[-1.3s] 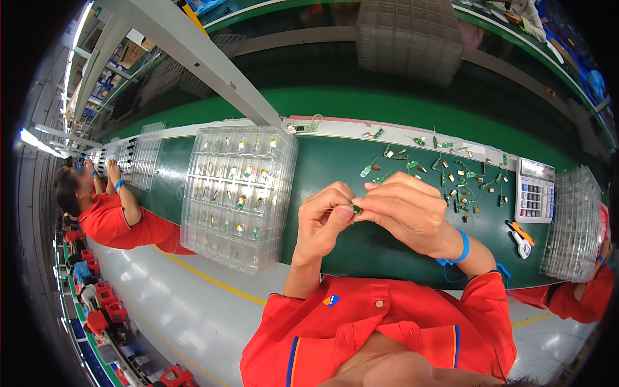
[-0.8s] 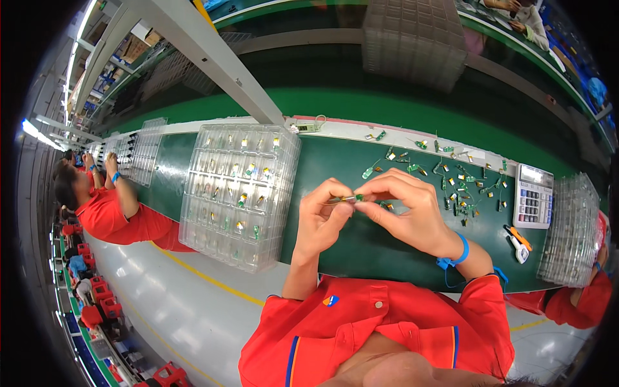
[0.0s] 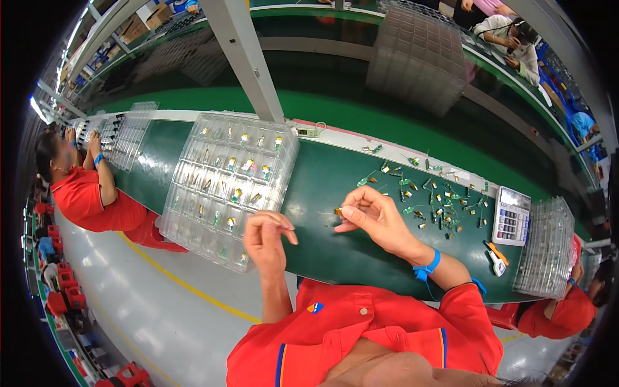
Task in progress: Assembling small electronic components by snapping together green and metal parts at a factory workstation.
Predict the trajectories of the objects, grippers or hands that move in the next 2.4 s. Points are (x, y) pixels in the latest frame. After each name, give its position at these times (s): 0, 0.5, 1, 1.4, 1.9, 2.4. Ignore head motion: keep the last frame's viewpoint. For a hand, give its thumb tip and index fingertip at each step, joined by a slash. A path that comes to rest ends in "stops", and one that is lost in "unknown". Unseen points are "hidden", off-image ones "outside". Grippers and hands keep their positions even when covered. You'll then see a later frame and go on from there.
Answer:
small green circuit board with wired metal part: (339, 212) (259, 227) (171, 217) hidden hidden hidden
small green circuit board with wired metal part: (375, 149) (375, 149) (376, 145) (335, 160) (340, 200) (347, 197)
left hand: (278, 224)/(280, 219) (252, 234)/(248, 225) (171, 218)/(164, 215) (286, 217)/(286, 205) (330, 202)/(335, 190) (337, 203)/(341, 188)
right hand: (344, 211)/(343, 209) (343, 204)/(334, 195) (384, 154)/(380, 145) (346, 174)/(346, 161) (352, 210)/(354, 188) (367, 195)/(362, 185)

